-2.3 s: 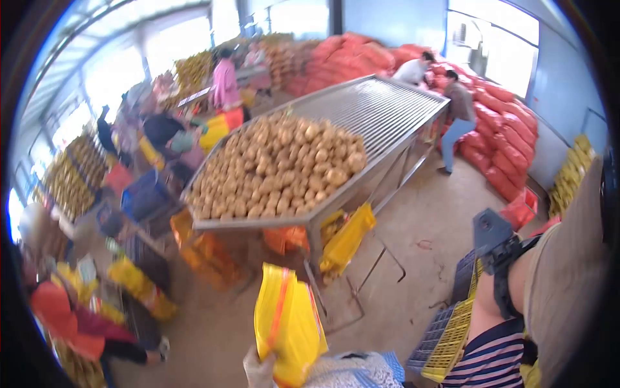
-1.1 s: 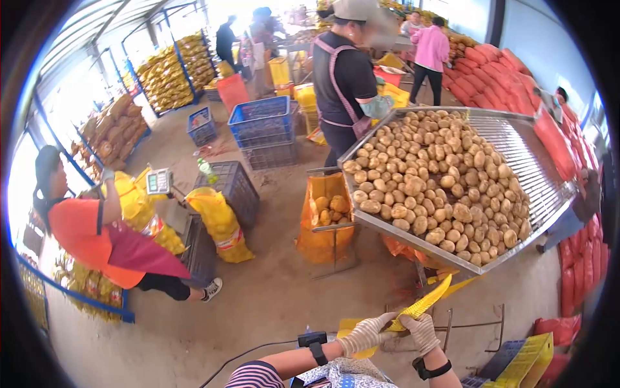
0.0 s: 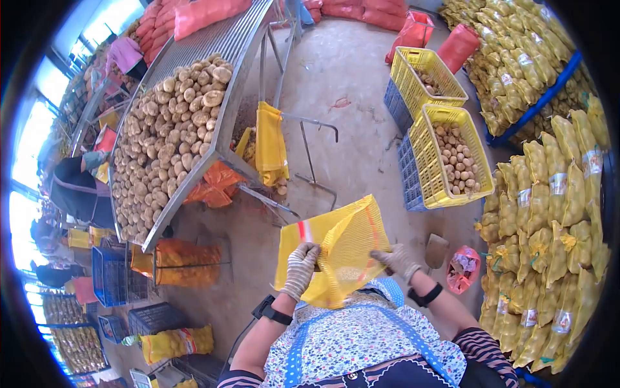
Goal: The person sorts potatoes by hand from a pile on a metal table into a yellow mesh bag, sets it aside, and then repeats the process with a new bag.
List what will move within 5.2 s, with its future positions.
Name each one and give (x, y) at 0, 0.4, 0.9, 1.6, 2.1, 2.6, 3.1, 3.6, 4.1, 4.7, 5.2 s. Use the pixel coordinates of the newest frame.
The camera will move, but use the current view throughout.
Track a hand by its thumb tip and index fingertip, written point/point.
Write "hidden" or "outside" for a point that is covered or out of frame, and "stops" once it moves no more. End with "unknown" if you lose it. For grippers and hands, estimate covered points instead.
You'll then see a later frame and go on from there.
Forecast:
yellow mesh bag: (334, 250) (366, 235) (365, 175) (314, 181) (316, 161) (303, 148) (291, 135) (295, 130) (293, 142) (281, 153) (284, 170)
metal bag stand: (305, 170) (305, 170) (305, 170) (296, 174) (305, 136) stops
left hand: (319, 247)/(322, 248) (358, 238)/(358, 233) (233, 206)/(230, 193) (248, 200)/(248, 193) (288, 166)/(292, 157) (281, 156)/(285, 145) (266, 134)/(270, 132) (279, 122)/(281, 121) (267, 141)/(267, 139) (254, 164)/(254, 164) (257, 184)/(255, 190)
right hand: (370, 254)/(376, 257) (374, 222)/(365, 211) (402, 208)/(411, 206) (372, 197)/(378, 195) (330, 171)/(335, 168) (302, 157)/(305, 156) (314, 142)/(320, 135) (319, 135)/(319, 126) (315, 171)/(319, 168) (295, 184)/(304, 182) (295, 196)/(307, 196)

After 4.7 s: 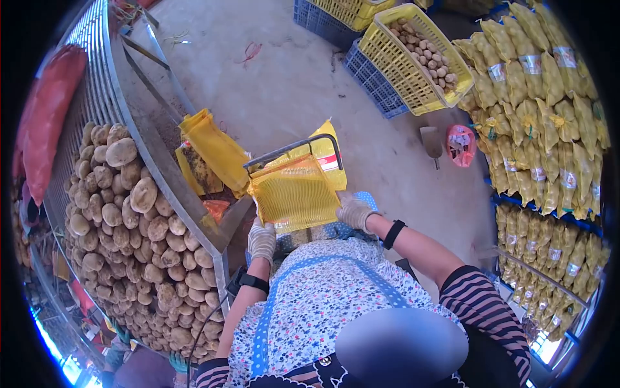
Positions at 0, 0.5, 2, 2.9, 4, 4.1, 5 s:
yellow mesh bag: (295, 189) (305, 199) (259, 222) stops
left hand: (269, 221)/(264, 217) (284, 231)/(280, 232) (189, 367)/(182, 356) (176, 370)/(173, 360) (177, 374)/(176, 363) (180, 368)/(180, 356) (186, 364)/(189, 354)
right hand: (337, 208)/(335, 195) (339, 216)/(342, 201) (158, 345)/(150, 331) (174, 360)/(170, 358) (175, 380)/(167, 374) (176, 377)/(168, 371) (180, 363)/(180, 358)

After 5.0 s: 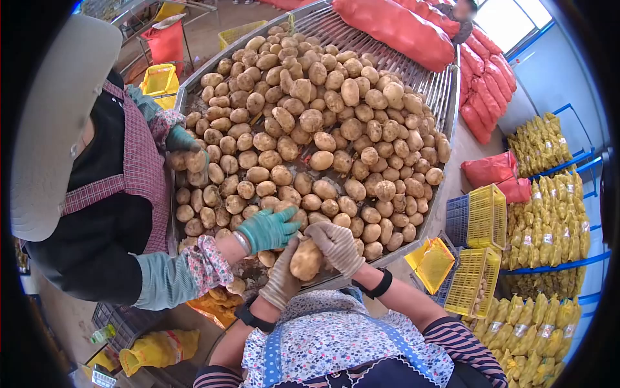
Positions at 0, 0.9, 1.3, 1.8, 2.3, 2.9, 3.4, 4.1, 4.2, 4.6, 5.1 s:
large rough potato: (306, 260) (285, 261) (276, 250) (248, 251) (254, 241) (244, 261) (240, 273) (244, 296) (245, 297) (253, 294) (252, 290)
smooth oval potato: (322, 160) (327, 143) (288, 222) (251, 219) (252, 207) (240, 225) (239, 242) (240, 267) (240, 270) (249, 268) (251, 265)
brown oval potato: hidden hidden (320, 150) (302, 125) (279, 194) (271, 224) (265, 251) (266, 274) stops
left hand: (296, 239)/(313, 240) (274, 237)/(293, 229) (268, 225)/(287, 227) (229, 228)/(255, 221) (270, 230)/(277, 211) (286, 254)/(259, 225) (259, 251)/(251, 233) (226, 269)/(248, 263) (227, 270)/(247, 264) (224, 268)/(244, 258) (221, 258)/(243, 246)
right hand: (311, 231)/(307, 229) (321, 167)/(313, 157) (290, 191)/(291, 190) (301, 128)/(309, 106) (274, 182)/(272, 188) (268, 230)/(261, 215) (333, 161)/(340, 144) (280, 120)/(282, 116) (277, 129)/(281, 125) (276, 148)/(275, 137) (276, 151)/(275, 140)

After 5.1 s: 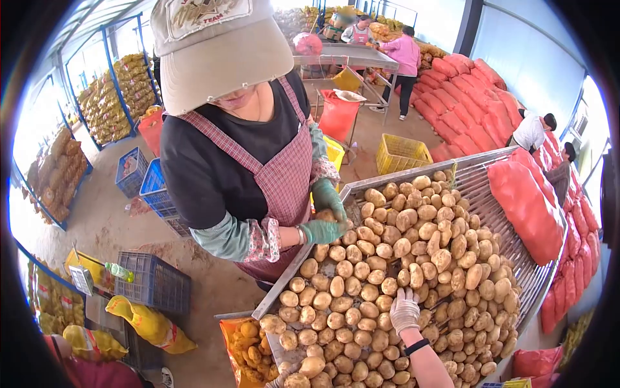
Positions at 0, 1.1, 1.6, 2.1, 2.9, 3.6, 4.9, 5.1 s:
large rough potato: (296, 382) outside outside hidden hidden hidden hidden hidden
smooth oval potato: (312, 367) (305, 367) outside hidden hidden hidden hidden hidden
brown oval potato: (324, 381) outside outside hidden hidden hidden hidden hidden
brown oval potato: hidden (419, 304) outside outside outside outside hidden hidden
left hand: (293, 346)/(316, 350) (292, 358)/(321, 363) outside unknown
right hand: (395, 300)/(400, 291) (412, 314)/(420, 295) outside unknown

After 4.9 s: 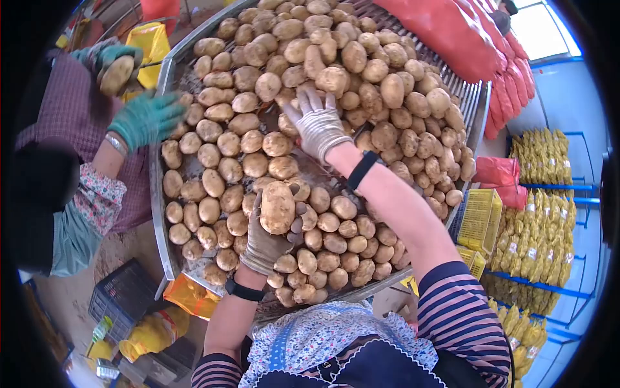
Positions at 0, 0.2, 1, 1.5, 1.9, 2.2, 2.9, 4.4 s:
long potato: (277, 207) (273, 211) (440, 320) hidden hidden hidden hidden hidden
pale potato: (290, 123) (290, 123) (443, 304) hidden hidden hidden hidden hidden
tan oval potato: hidden hidden hidden hidden hidden (375, 172) (277, 209) (454, 293)
left hand: (255, 190)/(292, 189) (248, 197)/(281, 190) (456, 309)/(453, 290) (385, 248)/(387, 232) (367, 196)/(380, 173) (357, 154)/(364, 154) (259, 183)/(277, 176) (467, 293)/(450, 303)
right hand: (301, 128)/(287, 100) (308, 131)/(292, 107) (451, 303)/(439, 292) (441, 270)/(443, 265) (442, 232)/(447, 218) (385, 176)/(389, 151) (320, 182)/(315, 152) (451, 289)/(446, 279)

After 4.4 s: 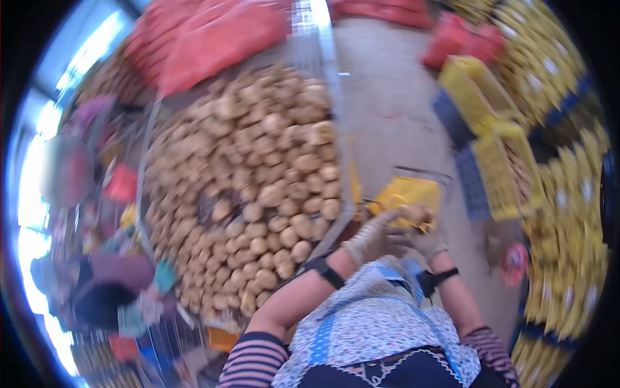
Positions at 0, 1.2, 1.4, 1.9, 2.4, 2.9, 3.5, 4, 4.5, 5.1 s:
large pale potato: hidden (217, 212) (224, 232) (242, 258) (355, 229) hidden hidden hidden hidden hidden
tan potato: hidden (189, 242) (190, 242) (217, 237) (346, 204) hidden hidden hidden hidden hidden
tan oval potato: hidden hidden hidden hidden hidden hidden (233, 224) (199, 232) (311, 223) hidden
round potato: hidden hidden hidden hidden hidden hidden hidden (209, 179) (306, 202) hidden
left hand: (397, 209)/(410, 233) (194, 267)/(202, 261) (201, 245)/(193, 236) (215, 230)/(223, 226) (290, 254)/(298, 248) (221, 271)/(215, 260) (241, 234)/(235, 217) (188, 226)/(204, 228) (300, 234)/(300, 217) (270, 295)/(253, 283)
right hand: (427, 208)/(410, 204) (210, 196)/(209, 205) (216, 211)/(218, 221) (219, 236)/(221, 226) (357, 199)/(346, 202) (385, 196)/(386, 183) (220, 192)/(216, 180) (204, 178)/(207, 170) (317, 199)/(306, 199) (362, 203)/(365, 196)

